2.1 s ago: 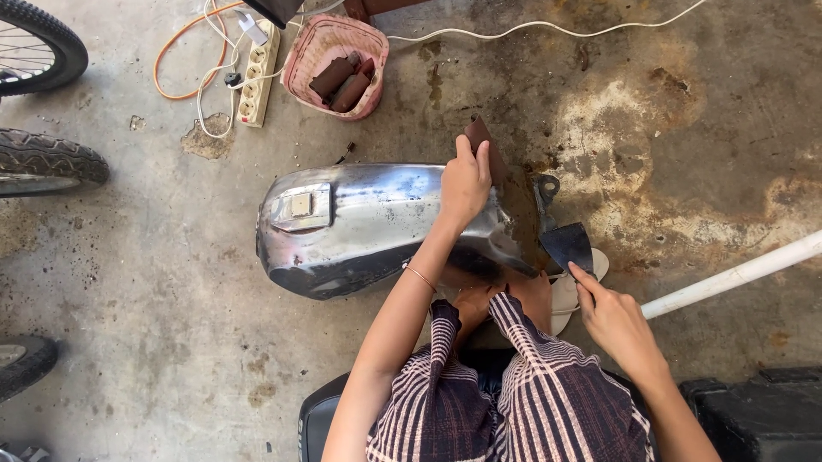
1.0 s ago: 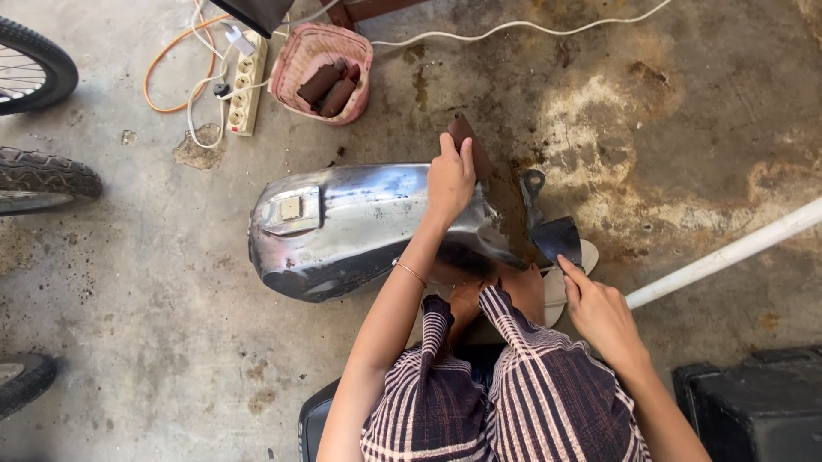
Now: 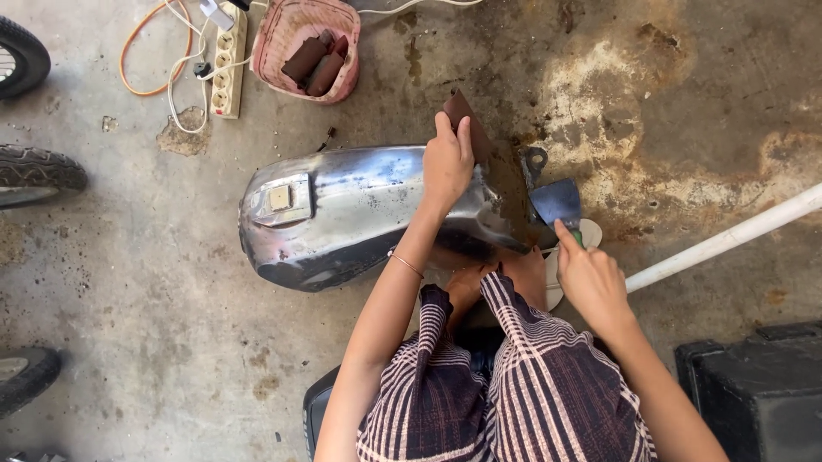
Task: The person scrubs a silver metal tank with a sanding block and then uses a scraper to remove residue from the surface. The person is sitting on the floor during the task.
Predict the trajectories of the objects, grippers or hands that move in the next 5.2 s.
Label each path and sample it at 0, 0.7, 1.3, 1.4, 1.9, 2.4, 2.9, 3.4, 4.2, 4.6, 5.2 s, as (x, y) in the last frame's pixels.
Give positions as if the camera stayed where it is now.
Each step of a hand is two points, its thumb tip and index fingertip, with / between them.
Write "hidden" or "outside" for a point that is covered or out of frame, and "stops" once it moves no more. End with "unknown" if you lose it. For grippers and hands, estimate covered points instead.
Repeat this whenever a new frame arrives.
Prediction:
scraper with green handle: (560, 212) (560, 247) (555, 244) (552, 228) (558, 233) (553, 236) (549, 206) (581, 222) (561, 214) (542, 176) (554, 197)
right hand: (562, 250)/(554, 229) (568, 283)/(557, 261) (559, 284)/(554, 255) (560, 267)/(556, 240) (565, 275)/(560, 245) (569, 271)/(561, 248) (548, 237)/(541, 218) (589, 255)/(589, 222) (565, 250)/(557, 228) (549, 211)/(542, 192) (563, 228)/(554, 212)

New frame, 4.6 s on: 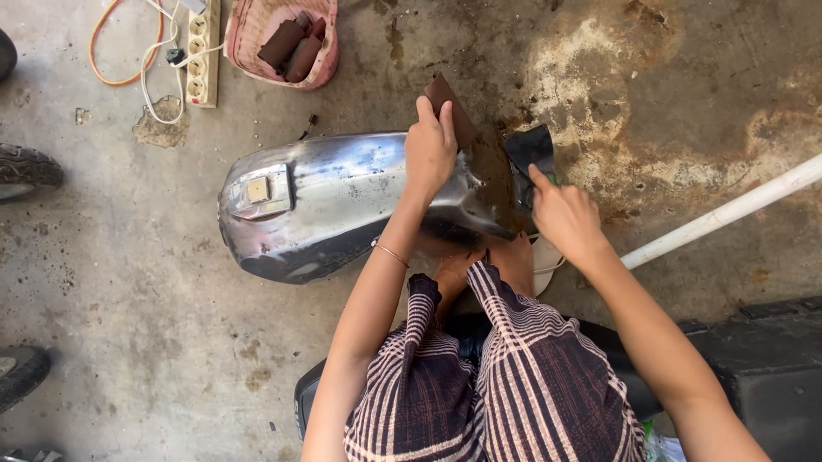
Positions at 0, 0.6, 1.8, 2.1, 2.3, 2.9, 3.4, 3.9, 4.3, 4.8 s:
scraper with green handle: (532, 158) (545, 179) (528, 147) (519, 181) (511, 184) (535, 184) (509, 173) (522, 170) (516, 185) (532, 161)
right hand: (540, 194)/(533, 174) (555, 211)/(546, 195) (529, 192)/(524, 160) (534, 200)/(530, 179) (526, 205)/(517, 189) (542, 185)/(534, 163) (525, 198)/(515, 181) (537, 194)/(526, 174) (535, 206)/(523, 191) (536, 157)/(526, 142)

